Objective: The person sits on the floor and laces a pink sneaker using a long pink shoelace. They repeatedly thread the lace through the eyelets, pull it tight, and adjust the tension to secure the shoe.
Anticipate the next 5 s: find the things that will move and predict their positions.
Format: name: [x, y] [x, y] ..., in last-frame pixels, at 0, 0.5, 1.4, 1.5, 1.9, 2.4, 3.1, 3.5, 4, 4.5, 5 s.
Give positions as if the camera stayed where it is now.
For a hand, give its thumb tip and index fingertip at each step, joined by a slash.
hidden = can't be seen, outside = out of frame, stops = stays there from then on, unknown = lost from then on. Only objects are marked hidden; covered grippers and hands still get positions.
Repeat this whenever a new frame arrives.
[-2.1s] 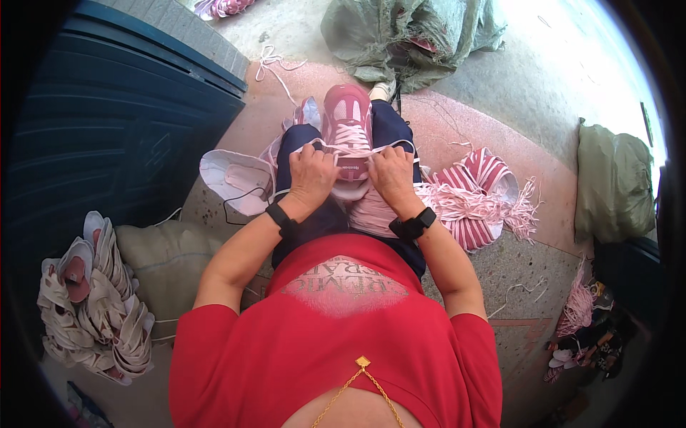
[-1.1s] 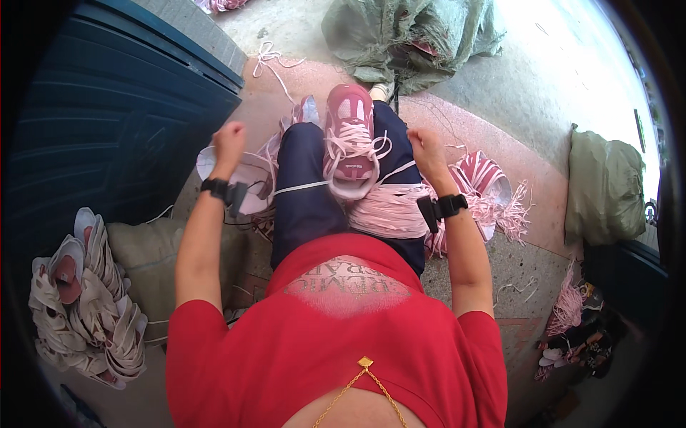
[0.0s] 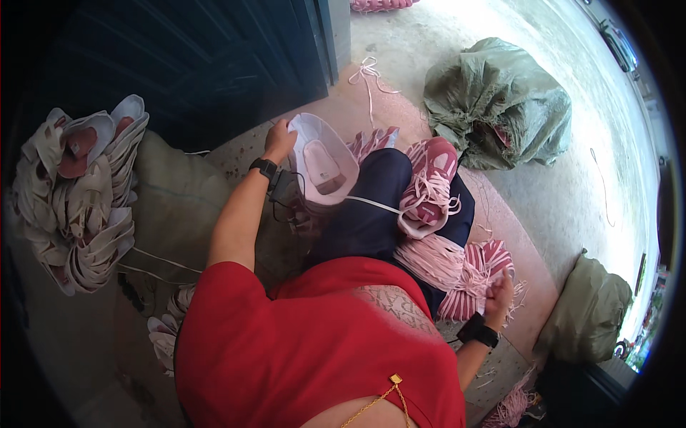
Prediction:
pink sneaker upper: [322, 160] [429, 145] [457, 205] [468, 214] [447, 213] [437, 190] [445, 189] [445, 189] [445, 189] [434, 194] [429, 191]
pink shoelace: [480, 284] [483, 264] [486, 223] [486, 219] [489, 262] [438, 230] [437, 224] [454, 217] [462, 235] [443, 234] [426, 215]
left hand: [294, 128]/[289, 121] [406, 132]/[417, 99] [413, 229]/[429, 216] [414, 229]/[428, 217] [402, 248]/[415, 241] [401, 234]/[415, 228] [435, 227]/[435, 234] [464, 201]/[458, 215] [435, 243]/[426, 251] [421, 209]/[403, 196] [407, 201]/[400, 201]
right hand: [511, 273]/[507, 274] [371, 173]/[378, 169] [480, 206]/[471, 203] [502, 227]/[491, 224] [490, 264]/[482, 260] [451, 229]/[444, 225] [443, 228]/[443, 220] [468, 217]/[443, 206] [506, 211]/[499, 204] [500, 226]/[498, 222] [427, 219]/[430, 221]

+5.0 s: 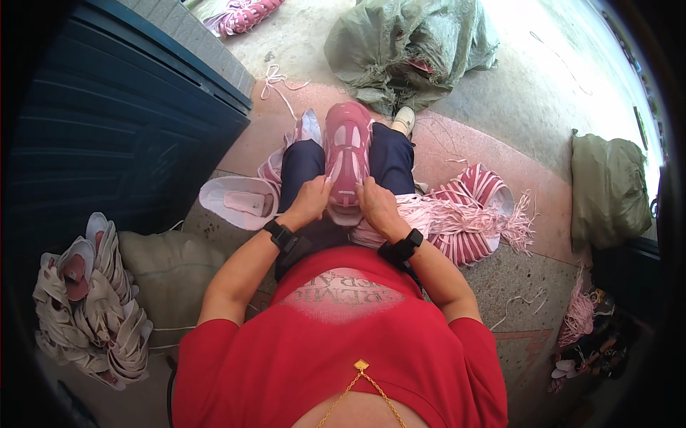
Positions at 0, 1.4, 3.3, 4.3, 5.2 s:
pink shoelace: [359, 184] [352, 152] [369, 149] [363, 146] [359, 153]
left hand: [332, 181]/[329, 184] [344, 153]/[351, 134] [362, 156]/[362, 165] [347, 146]/[346, 135] [351, 169]/[345, 173]
right hand: [359, 187]/[367, 187] [350, 156]/[352, 152] [375, 161]/[374, 161] [364, 147]/[367, 147] [362, 178]/[358, 171]

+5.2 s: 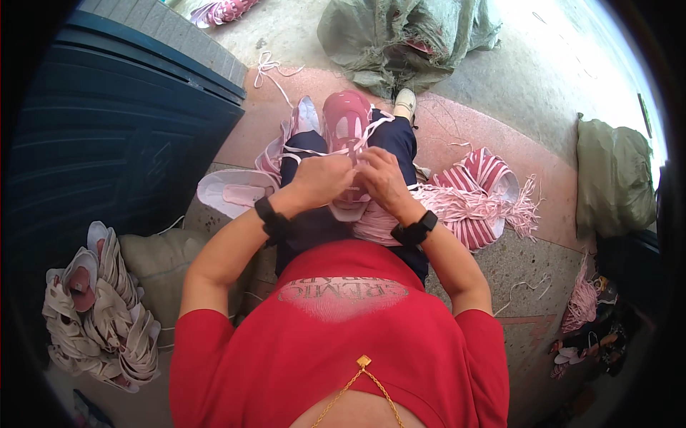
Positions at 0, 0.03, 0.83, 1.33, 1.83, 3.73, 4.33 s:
pink shoelace: [356, 147] [356, 147] [339, 132] [346, 141] [340, 142] [413, 126] [421, 120]
left hand: [348, 164]/[343, 168] [342, 168]/[337, 172] [331, 142]/[327, 142] [342, 157]/[336, 147] [332, 156]/[335, 150] [343, 122]/[346, 115] [354, 141]/[353, 138]
right hand: [361, 173]/[356, 166] [358, 181]/[353, 174] [343, 135]/[351, 136] [357, 143]/[362, 153] [339, 153]/[345, 155] unknown

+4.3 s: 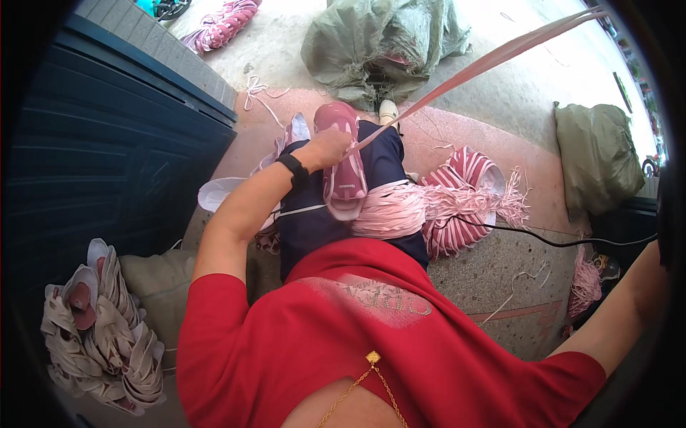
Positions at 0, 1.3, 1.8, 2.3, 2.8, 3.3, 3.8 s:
pink shoelace: [402, 116] [384, 110] [339, 145] [340, 150] stops
left hand: [344, 146]/[343, 143] [352, 121]/[356, 126] [107, 163]/[104, 173] [328, 149]/[332, 154] [319, 155]/[316, 158] [327, 153]/[322, 154] [328, 164]/[325, 160]
right hand: [632, 154]/[625, 145] [649, 171]/[646, 163] [530, 103]/[524, 96] [363, 153]/[364, 153] [353, 151]/[355, 146] [353, 156]/[360, 154] [358, 162]/[356, 158]

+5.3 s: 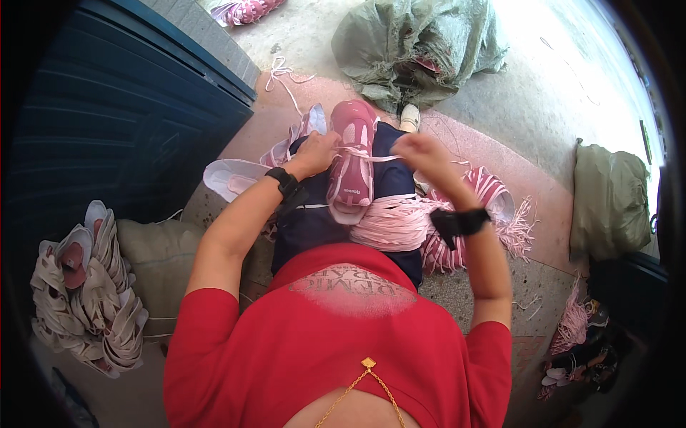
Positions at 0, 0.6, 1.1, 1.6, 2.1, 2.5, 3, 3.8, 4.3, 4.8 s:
left hand: [334, 150]/[336, 142] [338, 152]/[334, 152] [326, 138]/[325, 138] [254, 68]/[251, 84] [204, 118]/[200, 123] [347, 156]/[342, 153] [338, 153]/[339, 149] [333, 163]/[336, 170] [334, 159]/[328, 163] [340, 160]/[334, 161]
right hand: [398, 150]/[396, 152] [347, 164]/[351, 161] [595, 146]/[590, 167] [660, 223]/[658, 205] [524, 171]/[519, 171] [385, 154]/[384, 154] [395, 155]/[396, 152] [375, 166]/[377, 168] [373, 166]/[372, 166] [372, 162]/[374, 162]

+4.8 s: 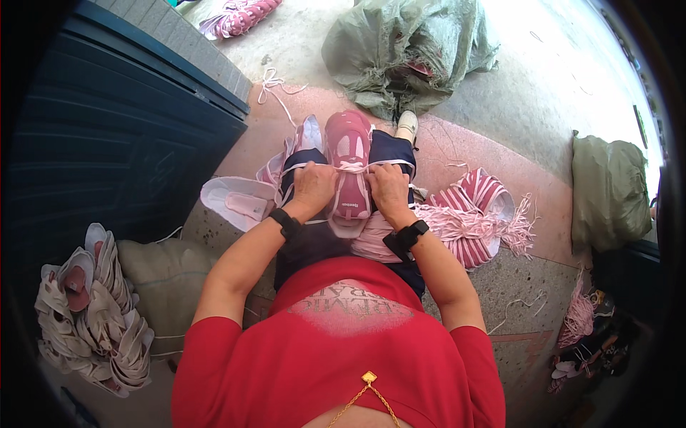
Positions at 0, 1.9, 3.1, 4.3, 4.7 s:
pink sneaker upper: [348, 173] [349, 175] [351, 187] [348, 177] [348, 174]
pink shoelace: [350, 167] [360, 176] [360, 172] [360, 180] [352, 175]
left hand: [337, 174]/[331, 176] [339, 163]/[336, 162] [349, 145]/[353, 149] [349, 168]/[349, 163] [323, 177]/[324, 169]
right hand: [370, 174]/[372, 174] [579, 153]/[574, 162] unknown

